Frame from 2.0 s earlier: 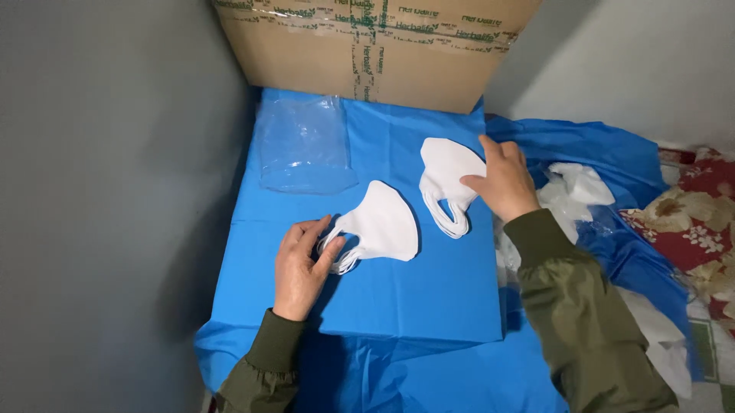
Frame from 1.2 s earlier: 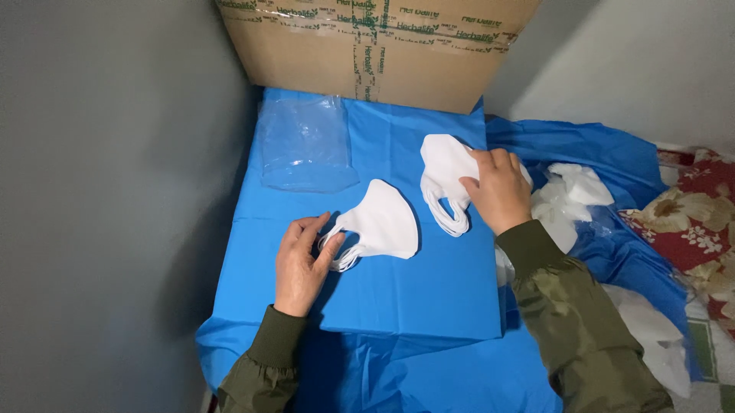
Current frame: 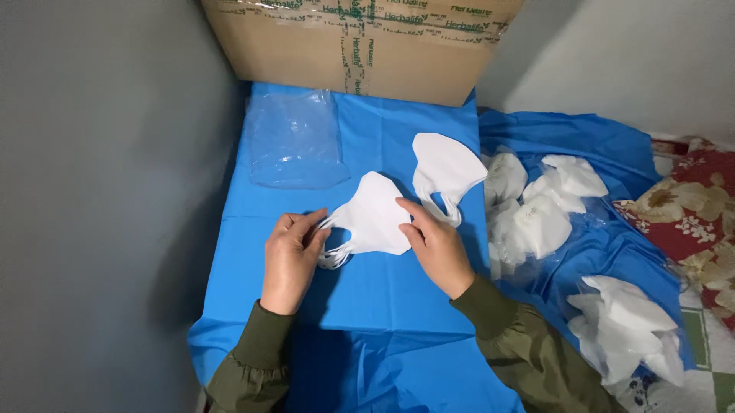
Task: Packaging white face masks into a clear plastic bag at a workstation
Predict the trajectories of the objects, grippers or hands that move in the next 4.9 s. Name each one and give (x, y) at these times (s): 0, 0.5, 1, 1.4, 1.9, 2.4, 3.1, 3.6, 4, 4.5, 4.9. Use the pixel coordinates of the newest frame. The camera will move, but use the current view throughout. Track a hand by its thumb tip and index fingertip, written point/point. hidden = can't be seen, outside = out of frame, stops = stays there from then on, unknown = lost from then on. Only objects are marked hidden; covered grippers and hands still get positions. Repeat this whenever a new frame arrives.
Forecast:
white face mask: (447, 165) (447, 165) (447, 165) (447, 165) (444, 160) (444, 160) (445, 163) (395, 200) (377, 211) stops
left hand: (324, 232)/(323, 213) (322, 239)/(326, 221) (325, 231)/(314, 212) (326, 229)/(317, 214) (326, 228)/(317, 213) (327, 229)/(316, 213) (329, 232)/(315, 213) (361, 233)/(330, 185) (326, 225)/(327, 206) (321, 237)/(325, 219) (333, 233)/(322, 213)
right hand: (404, 228)/(399, 204) (404, 229)/(393, 215) (467, 176)/(475, 154) (459, 170)/(477, 147) (460, 173)/(478, 143) (462, 172)/(478, 143) (470, 163)/(478, 160) (433, 217)/(432, 194) (410, 226)/(406, 202) (406, 227)/(394, 213) (408, 223)/(395, 211)

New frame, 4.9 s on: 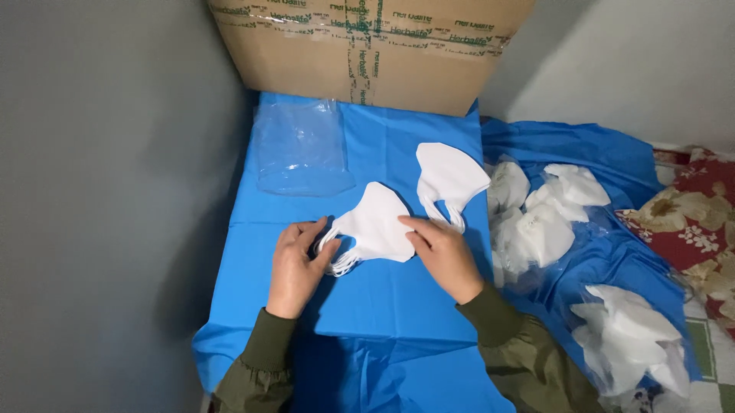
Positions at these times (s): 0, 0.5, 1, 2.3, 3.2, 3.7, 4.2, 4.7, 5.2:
white face mask: (449, 174) (449, 174) (447, 170) (377, 220) stops
right hand: (410, 231)/(398, 219) (460, 183)/(481, 151) (458, 184)/(476, 155) (410, 227)/(405, 204) (408, 229)/(400, 213) (456, 179)/(459, 158) (453, 180)/(473, 151) (455, 184)/(471, 148) (468, 170)/(472, 166)

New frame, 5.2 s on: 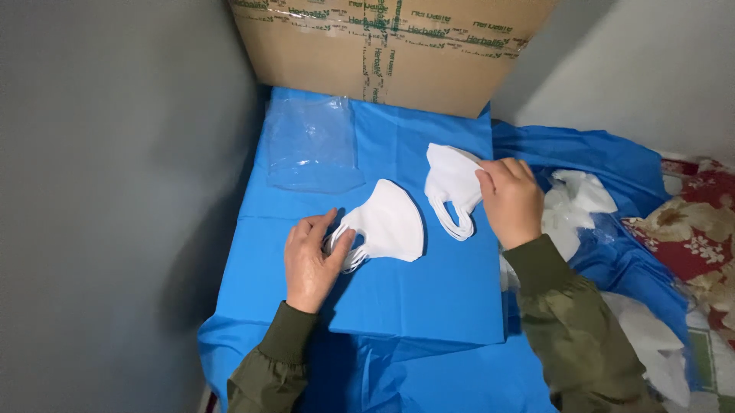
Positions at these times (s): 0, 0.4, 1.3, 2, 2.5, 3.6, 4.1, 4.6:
white face mask: (455, 176) (410, 207) (386, 220) (391, 220) (391, 220) hidden hidden hidden
white face mask: hidden (461, 174) (461, 174) (461, 174) (458, 173) (391, 211) (385, 218) (385, 220)
left hand: (351, 232)/(336, 213) (383, 243)/(351, 189) (338, 243)/(337, 222) (337, 229)/(326, 210) (334, 226)/(326, 210) (340, 232)/(340, 212) (343, 245)/(336, 218) (343, 242)/(336, 219)
right hand: (478, 172)/(482, 169) (448, 212)/(444, 186) (417, 228)/(405, 214) (470, 184)/(482, 153) (468, 185)/(485, 153) (423, 222)/(420, 197) (413, 231)/(406, 209) (416, 230)/(405, 216)

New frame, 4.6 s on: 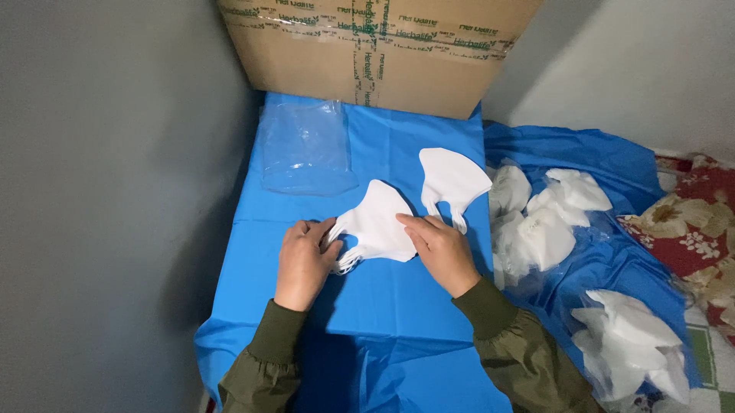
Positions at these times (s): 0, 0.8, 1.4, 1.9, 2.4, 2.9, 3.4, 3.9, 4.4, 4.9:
white face mask: (452, 179) (452, 179) (449, 174) (445, 166) (392, 205) (382, 218) stops
left hand: (338, 245)/(331, 222) (332, 229)/(322, 215) (333, 229)/(322, 213) (327, 228)/(320, 212) (346, 232)/(338, 201) (333, 235)/(330, 219) (332, 239)/(335, 222) (335, 232)/(320, 211) (325, 225)/(322, 210) (324, 225)/(322, 212)
right hand: (410, 231)/(399, 218) (462, 181)/(478, 153) (463, 183)/(477, 160) (479, 163)/(477, 160) (433, 216)/(432, 184) (414, 226)/(405, 205) (413, 232)/(398, 219) (441, 203)/(435, 186) (459, 186)/(479, 155) (458, 186)/(475, 160)

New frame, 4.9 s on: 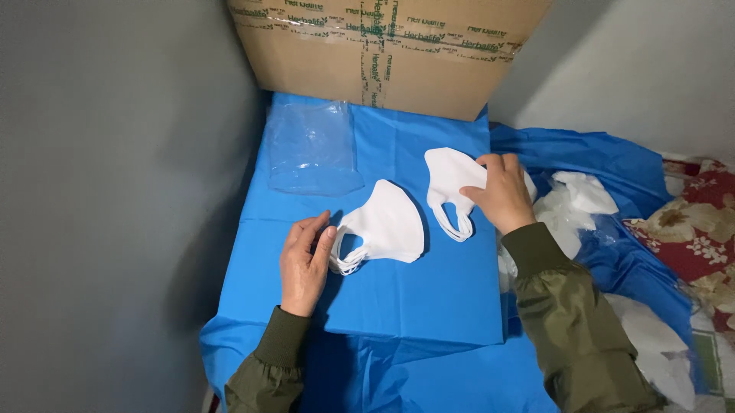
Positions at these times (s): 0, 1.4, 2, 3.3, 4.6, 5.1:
white face mask: (454, 177) (388, 214) (386, 219) (388, 227) (388, 227) hidden
white face mask: hidden (457, 181) (457, 181) (457, 181) (428, 184) (391, 211)
left hand: (329, 226)/(327, 213) (339, 236)/(339, 219) (339, 243)/(336, 221) (335, 230)/(326, 213) (341, 233)/(321, 200) (342, 229)/(341, 207)
right hand: (463, 189)/(480, 162) (420, 226)/(419, 197) (415, 228)/(413, 199) (469, 183)/(482, 155) (470, 185)/(469, 178) (427, 222)/(426, 196)

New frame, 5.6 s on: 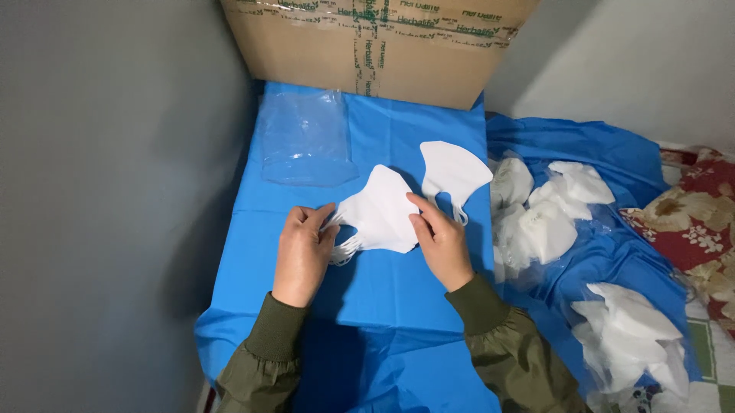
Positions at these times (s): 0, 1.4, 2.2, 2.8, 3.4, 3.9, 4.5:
white face mask: (454, 171) (454, 171) (449, 168) (443, 167) (384, 204) (379, 211) (385, 213)
left hand: (331, 225)/(329, 207) (339, 227)/(320, 208) (330, 220)/(319, 206) (333, 218)/(314, 191) (330, 220)/(330, 198) (332, 235)/(335, 206) (320, 218)/(311, 198)
right hand: (415, 219)/(409, 199) (453, 195)/(451, 179) (461, 179)/(476, 147) (477, 166)/(474, 159) (418, 213)/(414, 189) (412, 222)/(396, 208) (460, 177)/(465, 150)

